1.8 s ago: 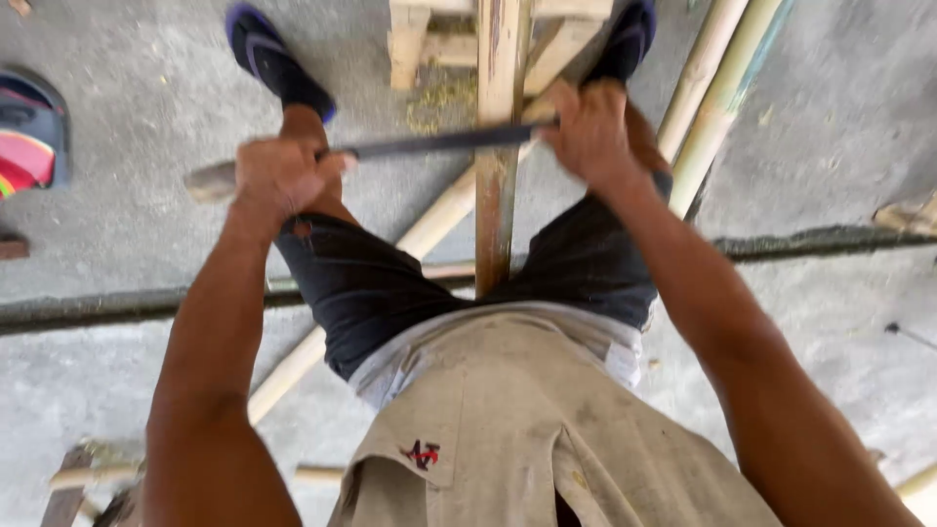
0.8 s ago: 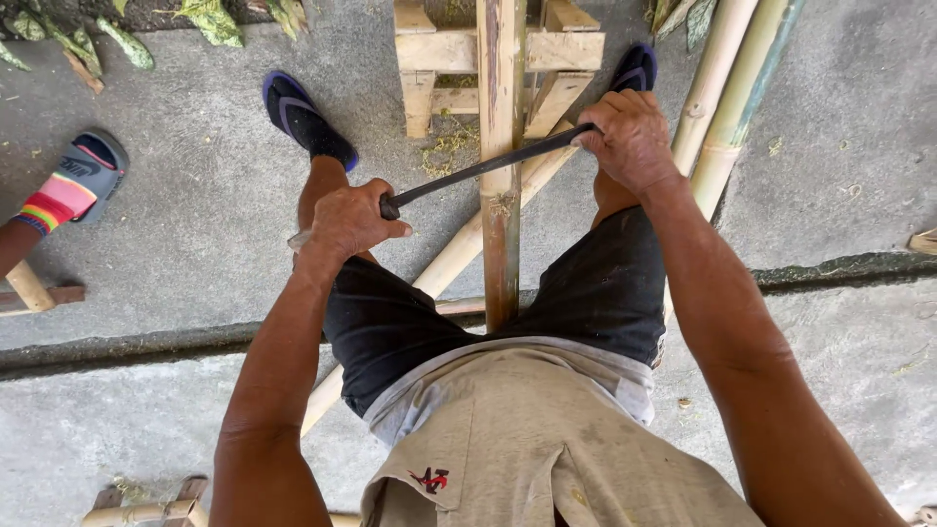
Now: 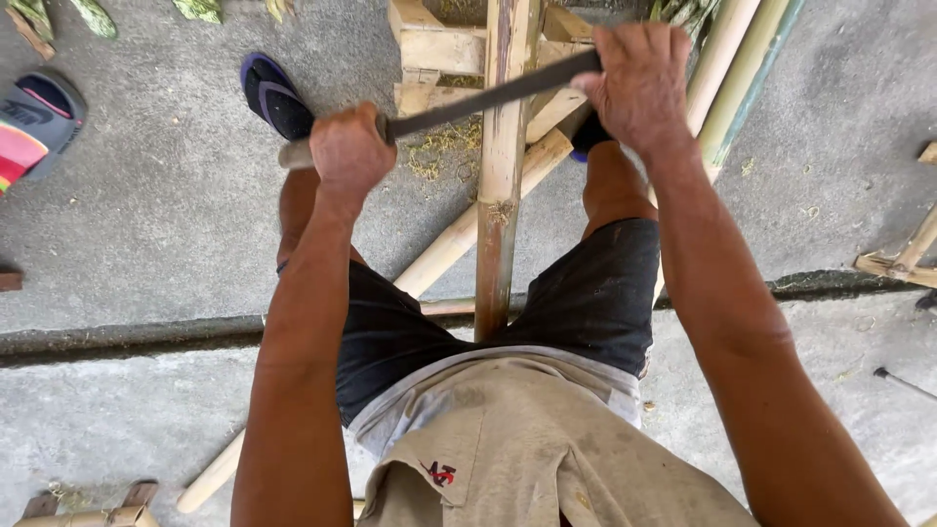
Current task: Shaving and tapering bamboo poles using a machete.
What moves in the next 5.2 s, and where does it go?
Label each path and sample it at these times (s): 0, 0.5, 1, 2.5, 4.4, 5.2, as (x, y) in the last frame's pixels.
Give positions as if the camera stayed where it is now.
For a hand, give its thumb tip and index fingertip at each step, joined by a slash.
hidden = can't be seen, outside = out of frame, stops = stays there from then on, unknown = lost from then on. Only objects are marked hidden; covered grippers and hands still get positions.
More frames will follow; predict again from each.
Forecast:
machete with wooden handle: (468, 105) (474, 139) (471, 128) (464, 81) (471, 88) (471, 172)
left hand: (385, 135)/(372, 134) (390, 165)/(379, 164) (387, 145)/(375, 149) (387, 127)/(370, 131) (388, 145)/(371, 144) (384, 180)/(376, 176)
right hand: (567, 89)/(601, 44) (558, 120)/(591, 70) (561, 96)/(595, 56) unknown

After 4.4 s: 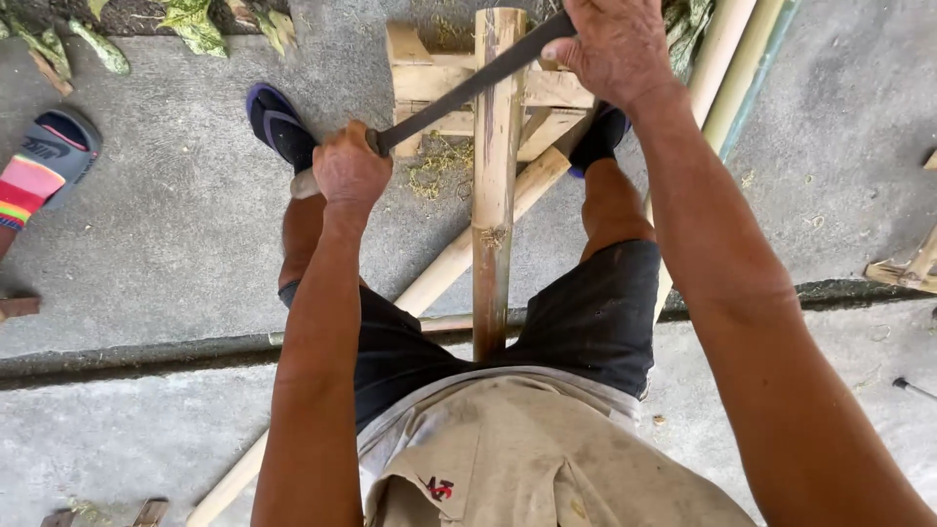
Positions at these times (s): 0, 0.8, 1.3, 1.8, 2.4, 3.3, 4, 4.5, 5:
machete with wooden handle: (466, 91) (468, 173) (465, 125) (454, 138) (447, 109) (452, 106) (431, 95) (430, 107) (433, 82)
left hand: (386, 149)/(370, 148) (383, 184)/(376, 179) (385, 175)/(377, 176) (365, 158)/(357, 163) (364, 180)/(358, 177) (359, 166)/(347, 166) (332, 122)/(320, 120) (332, 141)/(327, 136) (351, 105)/(341, 106)
right hand: (537, 72)/(564, 18) (542, 149)/(574, 94) (541, 117)/(567, 60) (534, 116)/(569, 61) (517, 90)/(537, 20) (527, 70)/(561, 5) (547, 58)/(574, 7) (550, 74)/(573, 25) (567, 53)/(596, 1)

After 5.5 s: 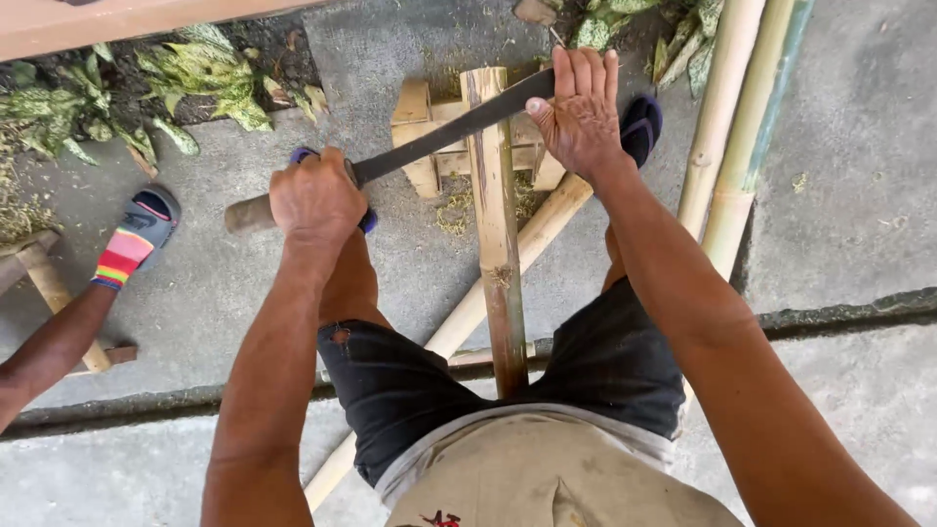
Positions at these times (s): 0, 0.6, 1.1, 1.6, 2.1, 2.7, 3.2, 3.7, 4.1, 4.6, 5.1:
machete with wooden handle: (417, 148) (426, 135) (430, 154) (436, 140) (439, 268) (282, 355) (373, 270) (412, 224) (409, 226) (392, 246) (377, 325)
partly shaved bamboo pole: (496, 231) (496, 231) (496, 231) (496, 231) (496, 231) (483, 181) (507, 212) (513, 243) (507, 256) (507, 279) (491, 347)
left hand: (347, 174)/(334, 176) (342, 176)/(338, 173) (357, 175)/(344, 184) (363, 177)/(358, 181) (377, 311)/(370, 307) (360, 464)/(342, 456) (431, 337)/(426, 341) (461, 317)/(456, 319) (453, 313)/(448, 314) (448, 313)/(443, 310) (408, 384)/(393, 383)
right hand: (531, 92)/(563, 40) (522, 81)/(562, 22) (531, 80)/(565, 25) (527, 80)/(560, 28) (527, 225)/(555, 174) (647, 361)/(637, 356) (644, 388)/(635, 382) (667, 403)/(657, 398) (685, 417)/(675, 409) (653, 385)/(648, 377) (665, 376)/(661, 363)

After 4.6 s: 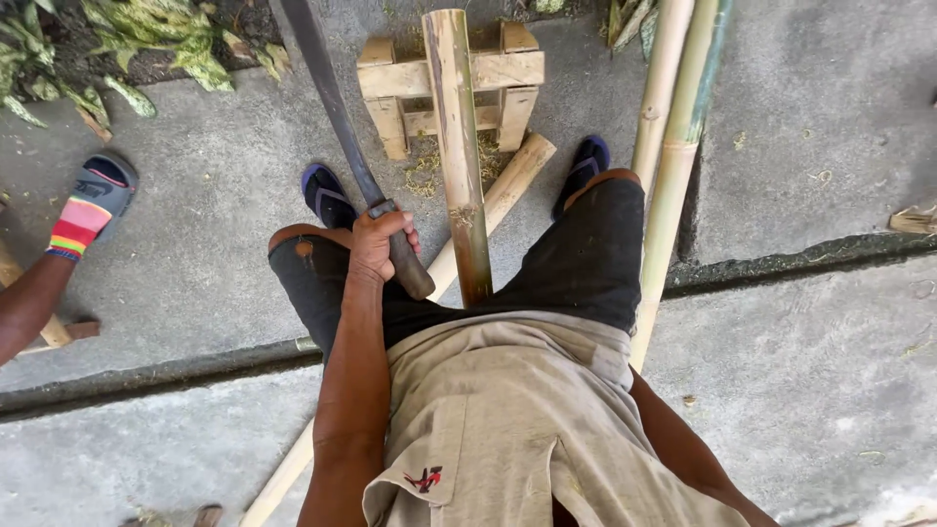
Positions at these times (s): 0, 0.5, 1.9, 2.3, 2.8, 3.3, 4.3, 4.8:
machete with wooden handle: (348, 143) (329, 192) (415, 139) (414, 131) (411, 134) (420, 127) (420, 131) (418, 115)
partly shaved bamboo pole: (460, 160) (443, 212) stops
left hand: (408, 215)/(403, 215) (365, 262)/(350, 266) (356, 200)/(336, 192) (354, 192)/(337, 188) (346, 177)/(330, 173) (347, 171)/(333, 174) (350, 157)/(333, 161) (359, 177)/(343, 164)
right hand: (619, 310)/(615, 307) (630, 300)/(627, 292) (527, 26)/(524, 51) (535, 19)/(516, 43) (536, 29)/(516, 46) (546, 18)/(523, 42) (560, 35)/(544, 54) (550, 6)/(529, 29)

